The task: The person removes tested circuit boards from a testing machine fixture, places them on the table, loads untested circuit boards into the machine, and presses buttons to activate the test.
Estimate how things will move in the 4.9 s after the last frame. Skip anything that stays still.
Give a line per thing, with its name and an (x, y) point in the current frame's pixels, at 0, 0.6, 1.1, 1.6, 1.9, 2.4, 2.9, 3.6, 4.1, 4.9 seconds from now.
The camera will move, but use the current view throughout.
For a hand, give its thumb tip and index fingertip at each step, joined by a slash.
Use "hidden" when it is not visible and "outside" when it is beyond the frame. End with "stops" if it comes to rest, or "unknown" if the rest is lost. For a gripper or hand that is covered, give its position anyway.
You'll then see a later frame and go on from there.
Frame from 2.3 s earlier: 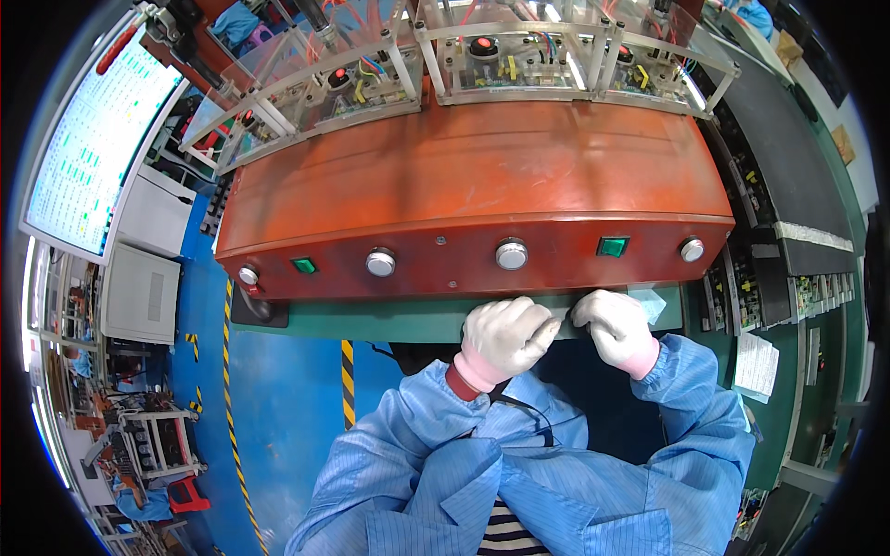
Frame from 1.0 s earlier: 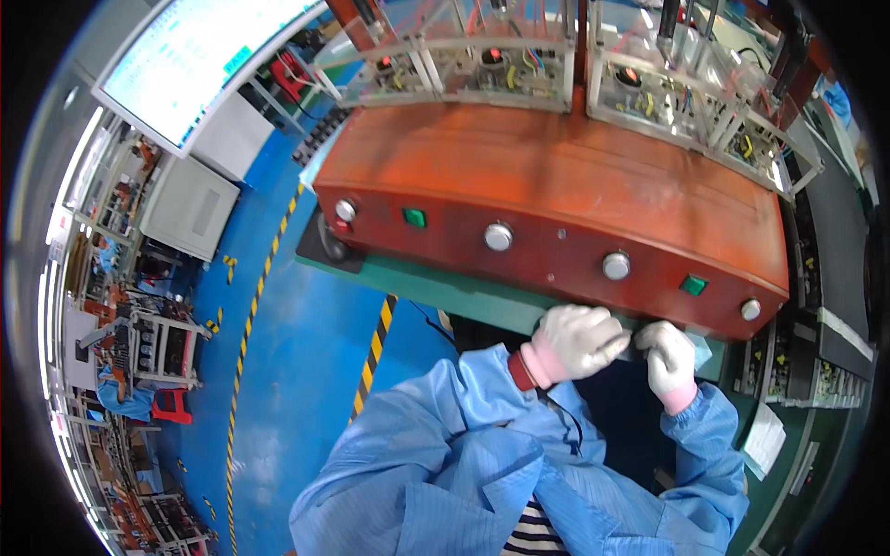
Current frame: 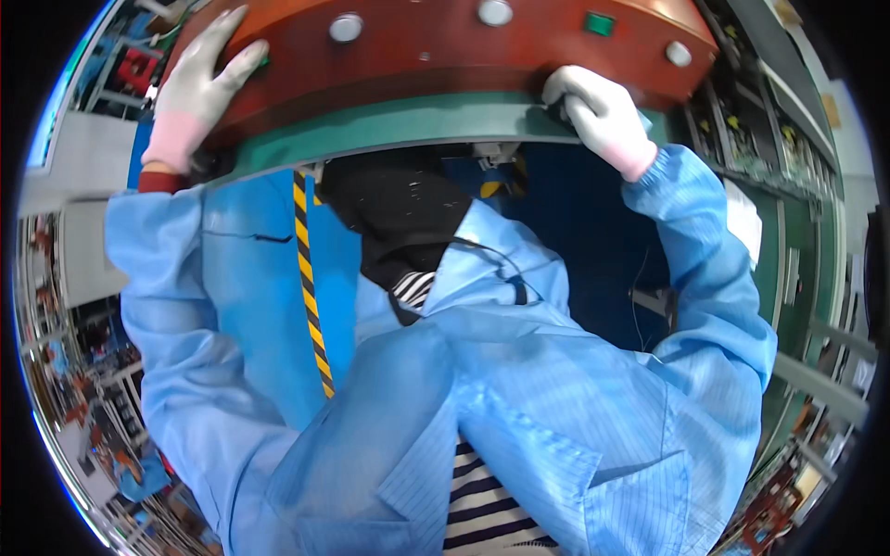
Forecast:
circuit board in metal frame: outside outside outside outside outside outside outside outside outside (196, 56)
left hand: (261, 48)/(249, 6) (252, 83)/(243, 5) (258, 76)/(243, 1) (234, 53)/(223, 20) (246, 9)/(235, 10) (266, 28)/(246, 23) (228, 34)/(236, 24) (322, 66)/outside (272, 20)/outside (293, 80)/(269, 39)
right hand: (580, 104)/(552, 103) (583, 111)/(560, 103) (583, 108)/(560, 101) (590, 125)/(566, 118) (584, 132)/(562, 124) (585, 142)/(563, 136) outside unknown

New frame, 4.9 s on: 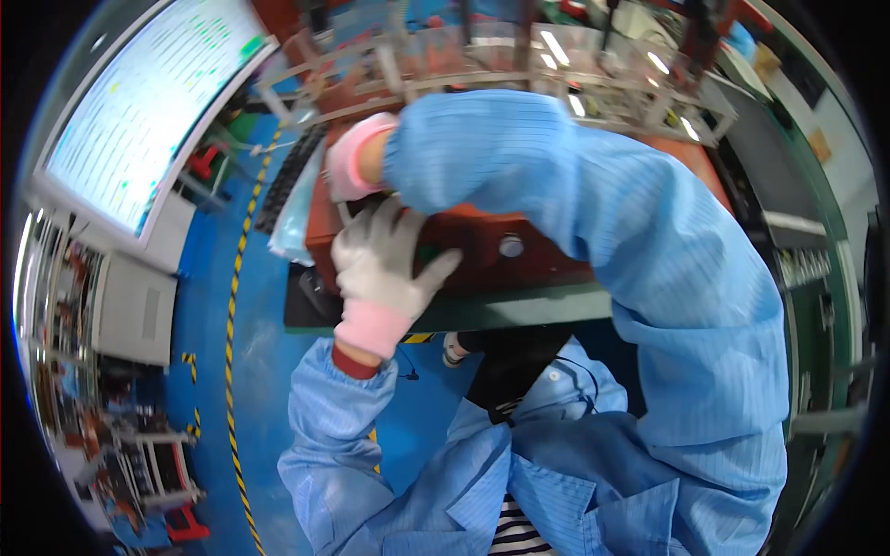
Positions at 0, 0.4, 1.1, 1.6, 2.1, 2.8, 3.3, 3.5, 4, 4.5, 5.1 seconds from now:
circuit board in metal frame: (348, 206) (329, 196) (814, 410) (725, 543) (728, 555) (748, 538) (748, 538) (748, 538) (748, 538) (748, 538) hidden
circuit board in metal frame: hidden hidden (748, 457) (748, 457) (748, 457) (747, 470) (758, 500) (759, 502) (772, 497) stops
circuit board in metal frame: hidden hidden (766, 457) (766, 457) (766, 457) (769, 466) (775, 488) (775, 492) (785, 486) stops
folded white printed paper: (749, 325) (749, 325) (749, 325) (749, 325) (749, 325) (749, 325) (749, 325) (749, 325) (749, 325) (769, 344) (776, 351)
light blue paper: (739, 374) (739, 374) (739, 374) (739, 374) (739, 374) (739, 374) (739, 374) (739, 374) (743, 378) (772, 393) (771, 396)
blue ballpoint pen: (756, 372) (756, 372) (756, 372) (756, 372) (756, 372) (756, 372) (756, 372) (756, 372) hidden hidden (761, 390)
left hand: (454, 263)/(430, 218) (550, 351)/(558, 332) (592, 318)/(600, 311) (588, 304)/(587, 297) (588, 303)/(587, 295) (582, 307)/(582, 301) (579, 302)/(580, 296) (579, 303)/(579, 297) (588, 316)/(592, 311) (595, 323)/(597, 316) (596, 324)/(600, 317)
right hand: (343, 188)/(363, 175) (332, 203)/(346, 164) (811, 401)/(818, 406) (721, 542)/(729, 547) (731, 548)/outside (757, 447)/(773, 443) (765, 482)/(780, 475) (766, 487)/(781, 479) (741, 364)/(758, 343) (733, 360)/(739, 342) (768, 404)/(771, 391)

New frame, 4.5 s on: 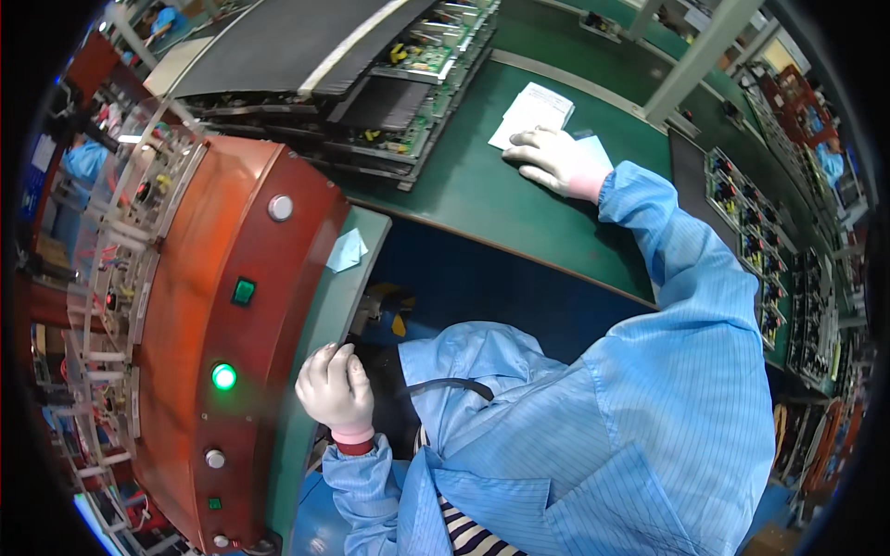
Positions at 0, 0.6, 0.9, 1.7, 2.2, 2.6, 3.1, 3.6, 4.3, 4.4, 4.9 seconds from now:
circuit board in metal frame: hidden hidden hidden hidden hidden hidden hidden (466, 15) (321, 158) (219, 293) (163, 488)
blue ballpoint pen: hidden (587, 144) (598, 138) (600, 174) stops
left hand: (353, 358)/(348, 349) (354, 358)/(350, 347) (355, 359)/(353, 350) (245, 326)/(201, 305) (250, 268)/(207, 259) (219, 333)/(200, 306) (217, 400)/(196, 368) (212, 396)/(194, 369) (191, 473)/(174, 451) (194, 485)/(174, 463) (190, 517)/(170, 500)
right hand: (519, 175)/(505, 153) (611, 141)/(599, 127) (622, 140)/(618, 131) (515, 161)/(491, 151) (392, 229)/(364, 235) (302, 247)/(270, 268) (265, 1)/outside (456, 21)/(468, 18) (363, 97)/(354, 88) (220, 231)/(217, 222) (169, 474)/(156, 469)

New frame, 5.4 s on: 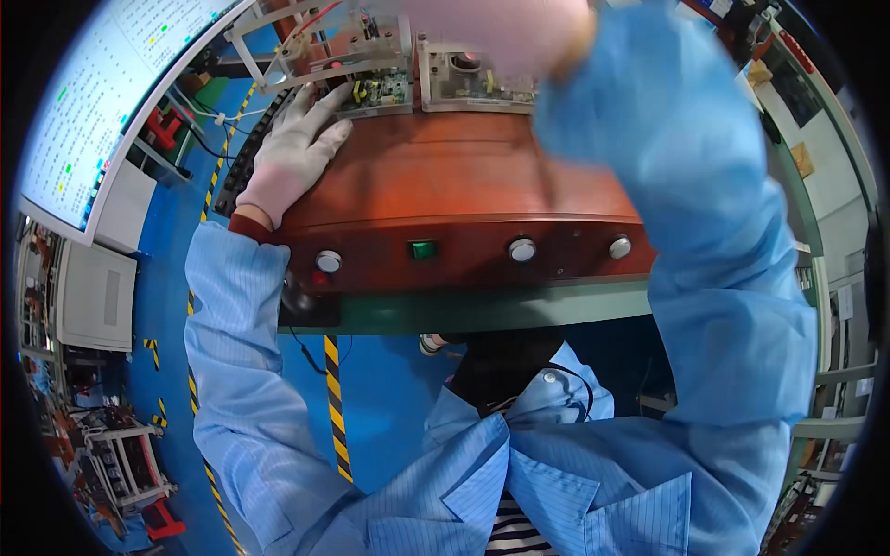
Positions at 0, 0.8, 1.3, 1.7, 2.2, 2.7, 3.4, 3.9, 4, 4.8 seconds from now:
circuit board in metal frame: (364, 89) (367, 99) (363, 106) (362, 104) (363, 103) (354, 97) (328, 74) stops
clear acrylic press frame: (323, 42) (339, 60) (337, 74) (335, 71) (337, 71) (330, 65) (313, 83) (316, 64) stops
left hand: (338, 122)/(339, 91) (325, 135)/(339, 116) (322, 136)/(338, 127) (322, 135)/(336, 125) (321, 141)/(337, 129) (321, 144)/(334, 113) (335, 165)/(329, 125) (396, 207)/(373, 158) (422, 213)/(388, 158) (633, 249)/(622, 203)
right hand: (355, 103)/(348, 72) (291, 33)/(284, 15) (292, 10)/outside (279, 1)/outside outside outside unknown

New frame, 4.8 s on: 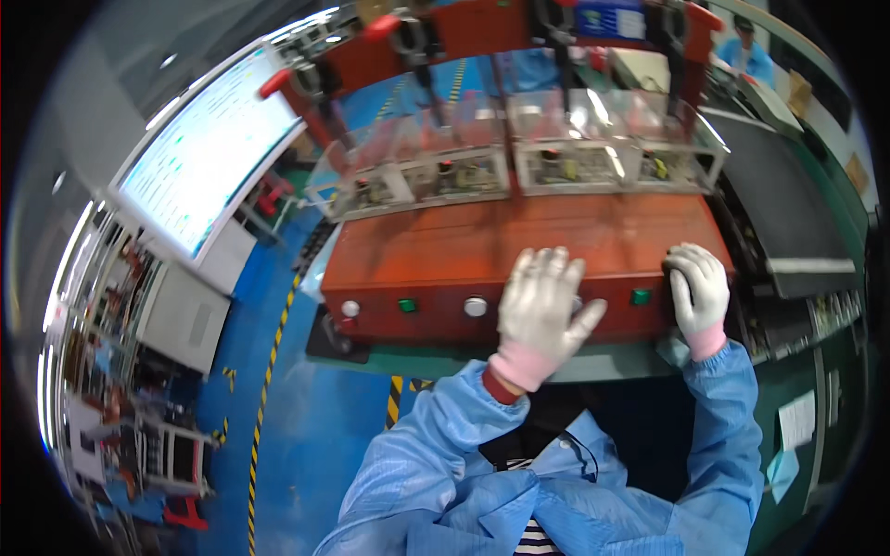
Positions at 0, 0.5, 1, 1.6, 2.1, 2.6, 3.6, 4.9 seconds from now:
left hand: (598, 302)/(577, 260) (573, 357)/(576, 346) (580, 359)/(578, 354) stops
right hand: (669, 274)/(665, 261) (663, 284)/(667, 258) (655, 284)/(659, 258) (657, 288)/(661, 261) unknown

